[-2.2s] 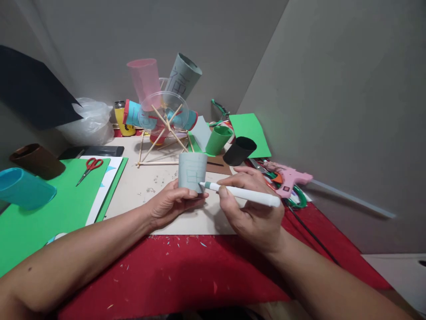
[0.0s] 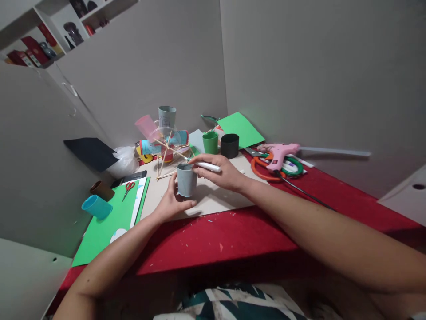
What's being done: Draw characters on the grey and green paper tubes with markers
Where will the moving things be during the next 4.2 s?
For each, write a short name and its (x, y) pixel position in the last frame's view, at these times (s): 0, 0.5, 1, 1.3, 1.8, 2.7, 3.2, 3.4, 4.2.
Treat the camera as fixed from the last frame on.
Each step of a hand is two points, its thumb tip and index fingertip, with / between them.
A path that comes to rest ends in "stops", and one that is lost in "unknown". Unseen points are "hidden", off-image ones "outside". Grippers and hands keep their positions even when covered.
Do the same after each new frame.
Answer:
grey paper tube with blue base: (186, 180) (186, 190) (190, 198) (167, 184) (121, 192) (136, 198) (181, 199) (180, 199) hidden
white marker with green tip: (206, 165) (199, 178) (199, 184) (211, 162) (205, 171) (202, 177) (202, 174) (200, 174) hidden
left hand: (195, 201)/(182, 173) (180, 188)/(181, 184) (186, 191)/(186, 193) (157, 176)/(152, 180) (112, 186)/(107, 189) (119, 187)/(118, 192) (177, 189)/(173, 191) (180, 187)/(179, 192) (161, 188)/(160, 187)
right hand: (194, 170)/(188, 167) (191, 183)/(184, 179) (188, 189)/(183, 183) (196, 166)/(194, 156) (192, 174)/(191, 168) (190, 178)/(186, 174) (186, 181)/(184, 172) (185, 183)/(184, 175) unknown

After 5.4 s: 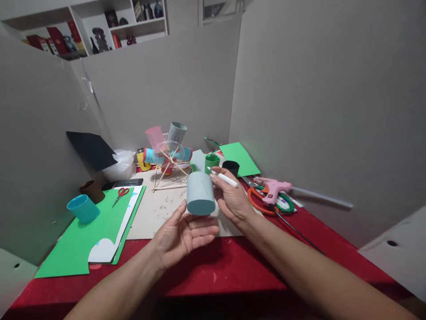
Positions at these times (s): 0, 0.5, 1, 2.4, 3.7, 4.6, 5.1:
grey paper tube with blue base: (200, 193) (198, 201) (202, 201) (189, 196) stops
white marker with green tip: (224, 178) (222, 178) (214, 180) (217, 192) (207, 202) (205, 203) (208, 201)
left hand: (186, 201)/(206, 212) (167, 181)/(171, 182) (185, 183)/(187, 184) (176, 189)/(173, 192) stops
right hand: (209, 175)/(214, 170) (207, 179)/(210, 170) (203, 180)/(204, 173) (221, 192)/(201, 190) (201, 200)/(194, 197) (198, 198)/(190, 197) (200, 197)/(194, 195)

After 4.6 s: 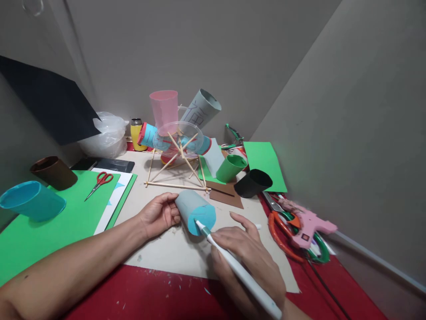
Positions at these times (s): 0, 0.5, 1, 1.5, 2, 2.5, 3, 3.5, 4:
white marker with green tip: (236, 267) (244, 265) (254, 260) (251, 259) (242, 267) (244, 270) (247, 266) (257, 272) (270, 255)
right hand: (219, 242)/(209, 243) (223, 243)/(217, 240) (231, 236)/(226, 235) (230, 235)/(225, 233) (223, 244)/(215, 242) (224, 245)/(215, 245) (228, 241)/(219, 241) (236, 245)/(229, 247) (243, 236)/(238, 222)

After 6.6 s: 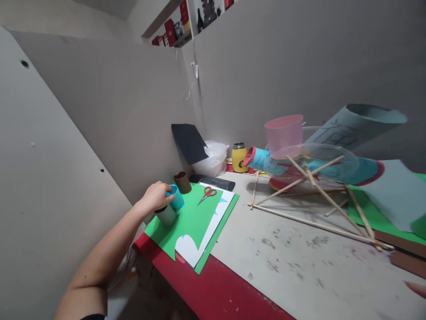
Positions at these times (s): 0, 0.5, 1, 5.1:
bright blue paper tube: (175, 197) (198, 181) (280, 245) (190, 190)
left hand: (175, 199)/(173, 198) (186, 174)/(183, 180) (264, 219)/(266, 222) outside

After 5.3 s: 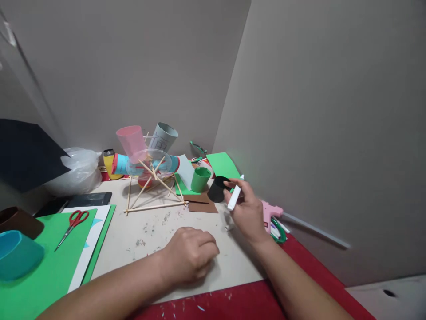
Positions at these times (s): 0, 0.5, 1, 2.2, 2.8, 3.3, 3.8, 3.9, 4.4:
white marker with green tip: (236, 194) (244, 194) (248, 206) (238, 208) (240, 221) (235, 214) (228, 219) (227, 220) (231, 208)
black paper tube: (219, 188) (219, 186) (204, 202) (202, 208) (197, 223) (198, 222) (197, 219) (196, 219) (198, 216)
left hand: (210, 258)/(214, 264) (194, 212)/(198, 211) (201, 213)/(197, 197) (205, 225)/(193, 198) (191, 201)/(209, 216) (202, 221)/(207, 215) (211, 236)/(204, 215) (211, 237)/(204, 214) (208, 234)/(200, 202)
right hand: (224, 191)/(226, 181) (227, 189)/(230, 182) (221, 206)/(220, 196) (214, 204)/(218, 196) (212, 220)/(213, 210) (212, 212)/(211, 201) (205, 217)/(205, 210) (204, 218)/(204, 210) (212, 203)/(215, 194)

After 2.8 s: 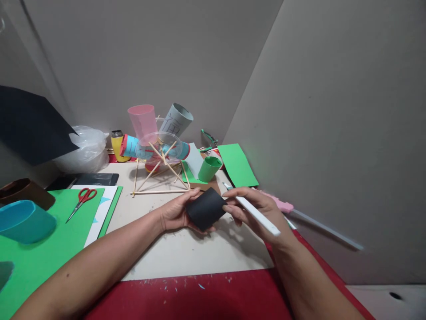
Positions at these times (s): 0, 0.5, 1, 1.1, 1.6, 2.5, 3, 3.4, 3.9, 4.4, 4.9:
white marker with green tip: (253, 211) (248, 204) (239, 208) (238, 209) (243, 197) (242, 199) (238, 197) (246, 191) (240, 192) (244, 187) (250, 172)
black paper tube: (206, 209) (207, 208) (205, 205) (205, 205) (206, 202) (205, 203) (208, 200) (204, 193) (177, 210) (178, 214) (176, 217)
left hand: (200, 187)/(216, 204) (212, 207)/(215, 203) (218, 222)/(212, 202) (218, 223)/(212, 201) (214, 221)/(209, 189) (215, 221)/(207, 189) (215, 213)/(210, 187) (216, 195)/(205, 183) (182, 205)/(182, 204) (180, 216)/(180, 208) (172, 211)/(185, 215)
right hand: (223, 207)/(223, 198) (223, 199)/(222, 188) (215, 204)/(214, 197) (214, 204)/(213, 197) (223, 191)/(227, 182) (225, 190)/(228, 182) (228, 186)/(222, 177) (240, 182)/(231, 172) (233, 186)/(225, 177) (233, 176)/(220, 167) (224, 153)/(202, 134)

